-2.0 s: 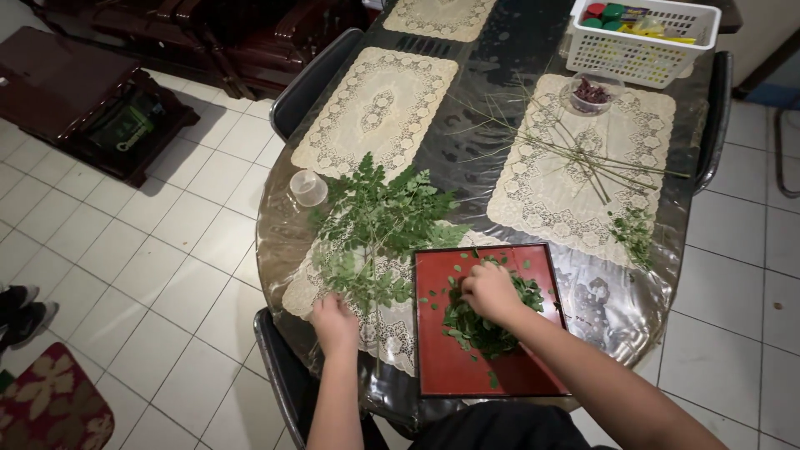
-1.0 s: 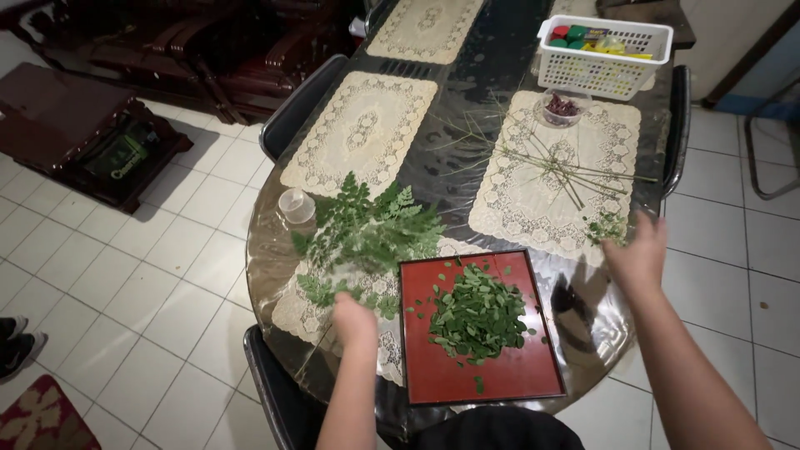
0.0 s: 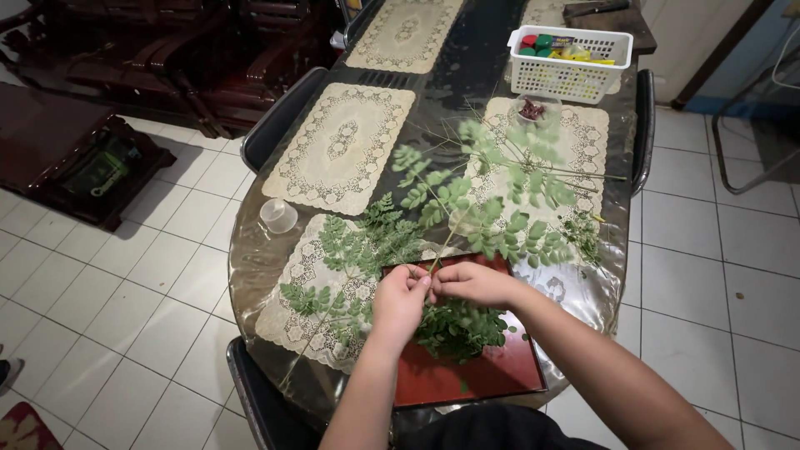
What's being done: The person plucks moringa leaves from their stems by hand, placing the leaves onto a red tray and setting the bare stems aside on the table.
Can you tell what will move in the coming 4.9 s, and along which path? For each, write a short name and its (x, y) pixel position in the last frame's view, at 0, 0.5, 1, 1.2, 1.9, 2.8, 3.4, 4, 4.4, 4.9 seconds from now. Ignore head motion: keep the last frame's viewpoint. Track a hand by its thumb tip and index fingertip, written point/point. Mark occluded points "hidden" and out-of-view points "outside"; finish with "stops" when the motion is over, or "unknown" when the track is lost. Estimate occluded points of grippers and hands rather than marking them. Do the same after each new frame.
large leafy moringa branch: (472, 200) (442, 194) (400, 181) (430, 220) (434, 221) (402, 221) (377, 208) (338, 237) (339, 254) (339, 254)
left hand: (427, 278)/(428, 278) (374, 275)/(375, 274) (419, 290)/(422, 294) (449, 301)/(443, 297) (442, 302)/(437, 305) (421, 297)/(417, 300) (397, 285)/(404, 282) (356, 301)/(352, 293) (448, 299)/(452, 298) (448, 302)/(450, 304)
right hand: (436, 287)/(434, 302) (459, 302)/(461, 313) (466, 275)/(456, 276) (464, 279)/(451, 275) (465, 281)/(455, 281) (456, 294)/(450, 274) (586, 232)/(604, 222) (464, 291)/(467, 286) (471, 286)/(471, 288) (467, 296)/(467, 294)

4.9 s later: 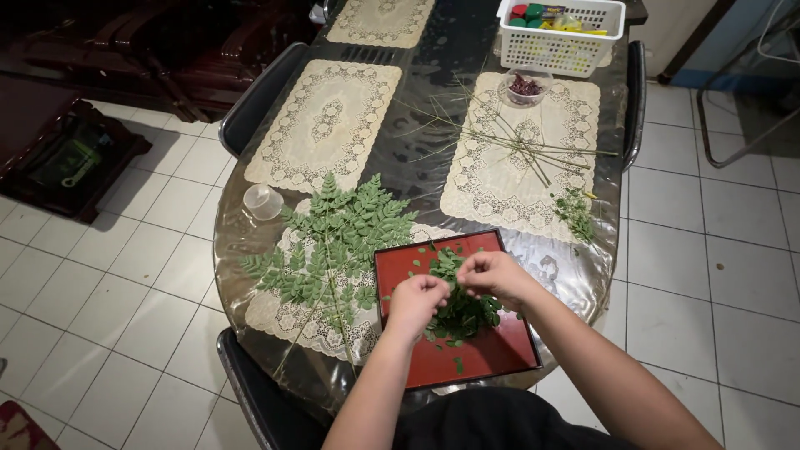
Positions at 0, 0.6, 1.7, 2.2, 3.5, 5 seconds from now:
left hand: (444, 286)/(445, 288) (459, 318)/(460, 321) (438, 306)/(435, 294) (460, 308)/(460, 307) (404, 314)/(401, 310) (424, 322)/(430, 316)
right hand: (463, 280)/(463, 278) (467, 320)/(474, 320) (470, 286)/(471, 280) (465, 292)/(464, 292) (565, 251)/(572, 241) (453, 281)/(448, 269)

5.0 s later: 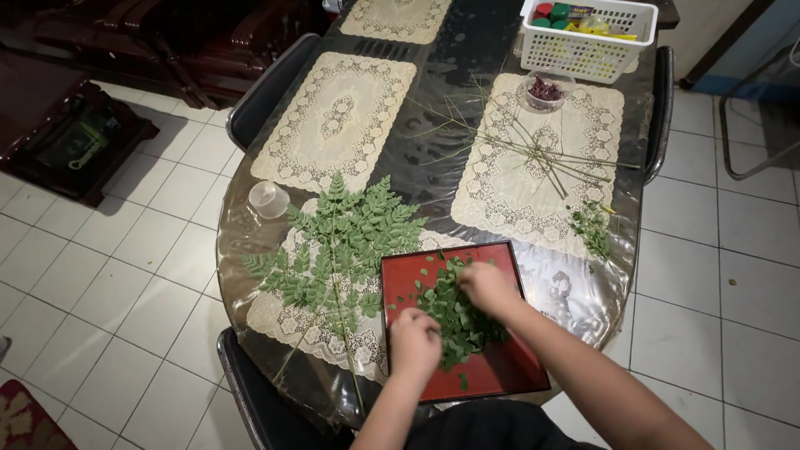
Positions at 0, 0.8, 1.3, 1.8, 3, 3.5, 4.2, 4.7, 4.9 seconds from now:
large leafy moringa branch: (332, 245) (332, 245) (332, 245) (332, 245) (332, 245) (332, 245) (332, 245) (333, 240) (358, 218)
left hand: (430, 334)/(435, 328) (422, 309)/(421, 307) (409, 315)/(409, 311) (471, 280)/(469, 272) (451, 301)/(451, 295) (461, 303)/(463, 306) (461, 310)/(462, 308) (323, 271)/(327, 274) (326, 250)/(320, 242)
right hand: (461, 292)/(456, 279) (473, 285)/(472, 277) (442, 351)/(441, 349) (481, 273)/(481, 272) (473, 285)/(470, 289) (473, 288)/(466, 285) (474, 291)/(475, 289) (559, 255)/(565, 254) (515, 261)/(516, 254)

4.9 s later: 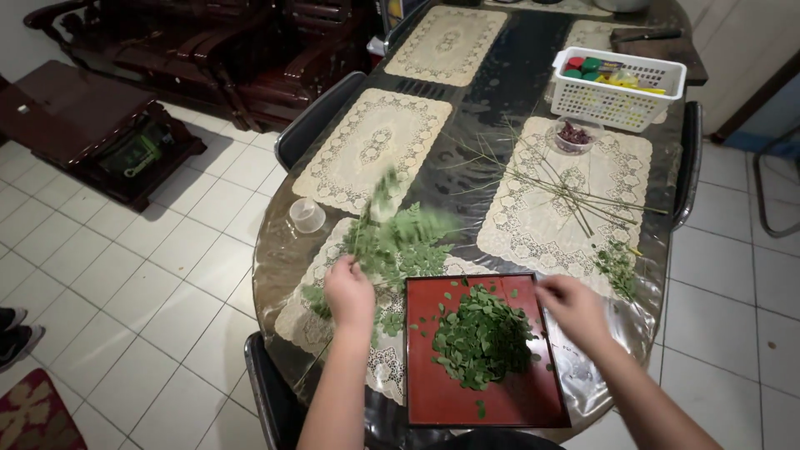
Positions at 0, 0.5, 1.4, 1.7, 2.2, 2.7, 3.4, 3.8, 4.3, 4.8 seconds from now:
large leafy moringa branch: (388, 238) (458, 206) (319, 281) (326, 279) stops
left hand: (355, 266)/(350, 258) (442, 277)/(437, 283) (399, 316)/(398, 311) (483, 312)/(493, 308) (492, 323)/(498, 332) (474, 319)/(485, 319) (471, 319)/(473, 312) (474, 335)/(472, 329) (448, 326)/(447, 322) (441, 323)/(439, 319)
right hand: (538, 292)/(539, 285) (465, 299)/(461, 292) (498, 314)/(489, 318) (487, 312)/(472, 306) (497, 321)/(499, 322) (614, 264)/(649, 252) (485, 321)/(491, 318) (480, 331)/(479, 327) (478, 318)/(481, 302) (498, 316)/(494, 305)

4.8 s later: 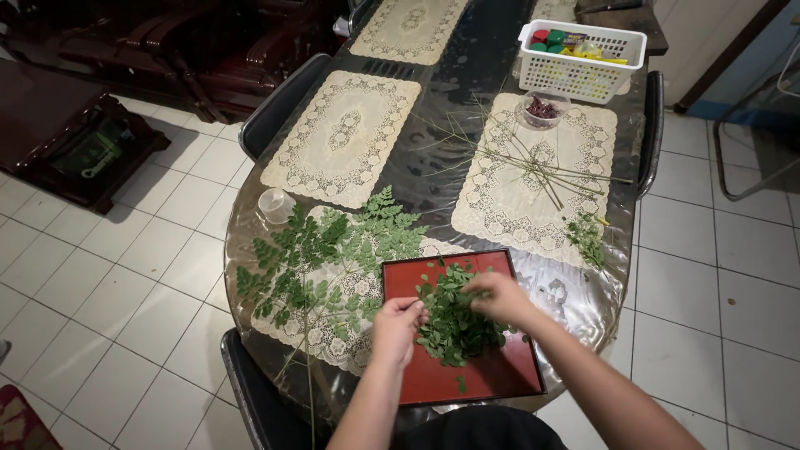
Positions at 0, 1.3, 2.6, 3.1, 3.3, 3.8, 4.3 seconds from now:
large leafy moringa branch: (300, 269) (300, 269) (300, 269) (300, 269) (300, 269) (298, 263) (422, 213)
left hand: (419, 302)/(418, 299) (451, 301)/(455, 293) (437, 307)/(437, 306) (454, 302)/(455, 304) (447, 319)/(438, 288) (298, 316)/(296, 316) (387, 286)/(388, 274)
right hand: (473, 291)/(470, 281) (570, 240)/(573, 233) (463, 296)/(456, 283) (472, 299)/(474, 309) (491, 281)/(495, 286) (590, 235)/(598, 223) (456, 279)/(438, 271)

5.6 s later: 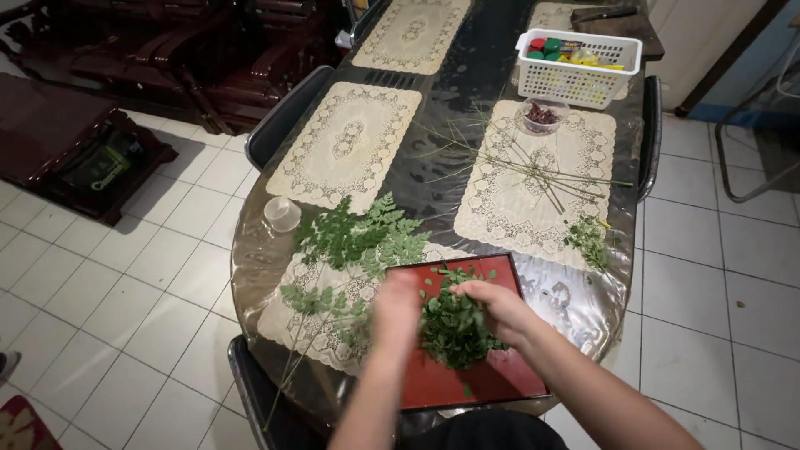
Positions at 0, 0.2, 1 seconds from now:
left hand: (405, 288)/(410, 292) (469, 292)/(474, 302) (447, 294)/(448, 291)

